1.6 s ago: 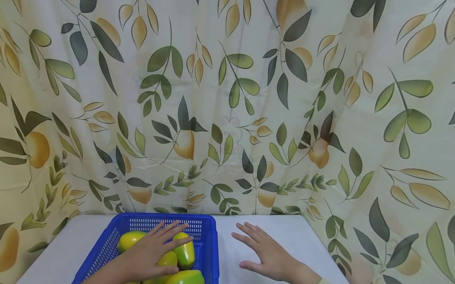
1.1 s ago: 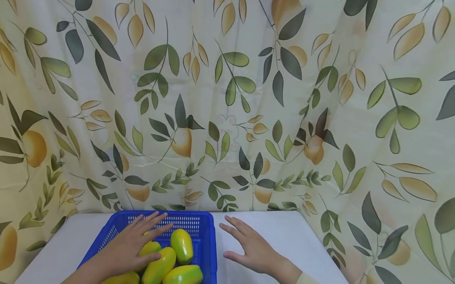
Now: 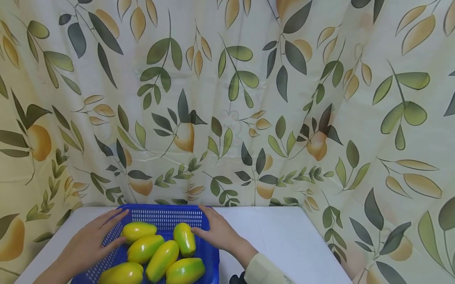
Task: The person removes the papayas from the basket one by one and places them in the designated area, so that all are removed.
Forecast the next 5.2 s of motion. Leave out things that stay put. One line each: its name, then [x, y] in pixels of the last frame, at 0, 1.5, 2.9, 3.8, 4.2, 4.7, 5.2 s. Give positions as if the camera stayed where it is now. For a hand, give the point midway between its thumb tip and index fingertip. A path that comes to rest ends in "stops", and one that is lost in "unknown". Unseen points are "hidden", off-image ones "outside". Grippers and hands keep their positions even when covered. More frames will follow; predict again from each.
left hand: [137, 225] [111, 235] stops
right hand: [204, 215] [195, 219] [194, 230] [194, 230] [195, 229] stops

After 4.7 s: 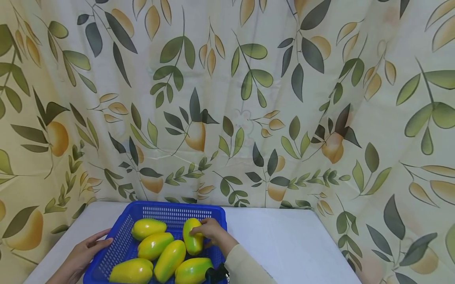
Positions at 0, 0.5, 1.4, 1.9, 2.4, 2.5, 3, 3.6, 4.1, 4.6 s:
yellow-green papaya: [193, 236] [194, 235] [201, 228] [208, 225] [215, 222] [217, 222] [226, 221] [235, 221] [242, 224] [245, 229]
right hand: [204, 227] [204, 226] [212, 220] [219, 218] [226, 215] [227, 214] [236, 213] [245, 214] [253, 218] [258, 224]

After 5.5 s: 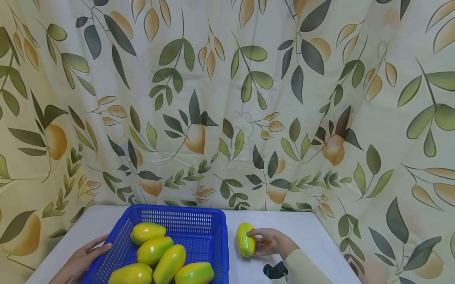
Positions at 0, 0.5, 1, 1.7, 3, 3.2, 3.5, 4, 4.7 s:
right hand: [258, 237] [259, 239] [259, 239] [260, 238] [240, 220] [232, 222] [220, 231] [206, 247] [200, 259]

